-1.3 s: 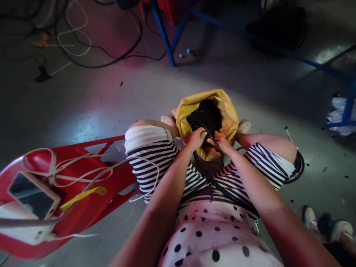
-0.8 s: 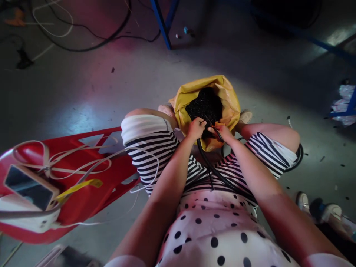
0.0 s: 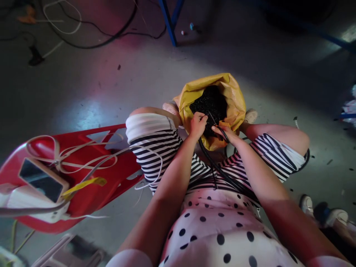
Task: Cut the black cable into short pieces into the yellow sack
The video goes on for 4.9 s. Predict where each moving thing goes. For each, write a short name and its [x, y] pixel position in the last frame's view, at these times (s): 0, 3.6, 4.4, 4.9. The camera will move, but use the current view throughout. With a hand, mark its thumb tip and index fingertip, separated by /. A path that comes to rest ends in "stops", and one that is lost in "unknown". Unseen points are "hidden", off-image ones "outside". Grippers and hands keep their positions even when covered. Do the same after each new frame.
black-handled scissors: [219, 129] [223, 136] [235, 135] hidden
bunch of black cable: [207, 157] [208, 166] [210, 163] [212, 163]
left hand: [205, 117]/[205, 117] [215, 116]/[214, 124] [217, 115]/[210, 126] [216, 124]/[215, 137]
right hand: [209, 127]/[217, 135] [212, 135]/[218, 141] [223, 133]/[227, 142] unknown

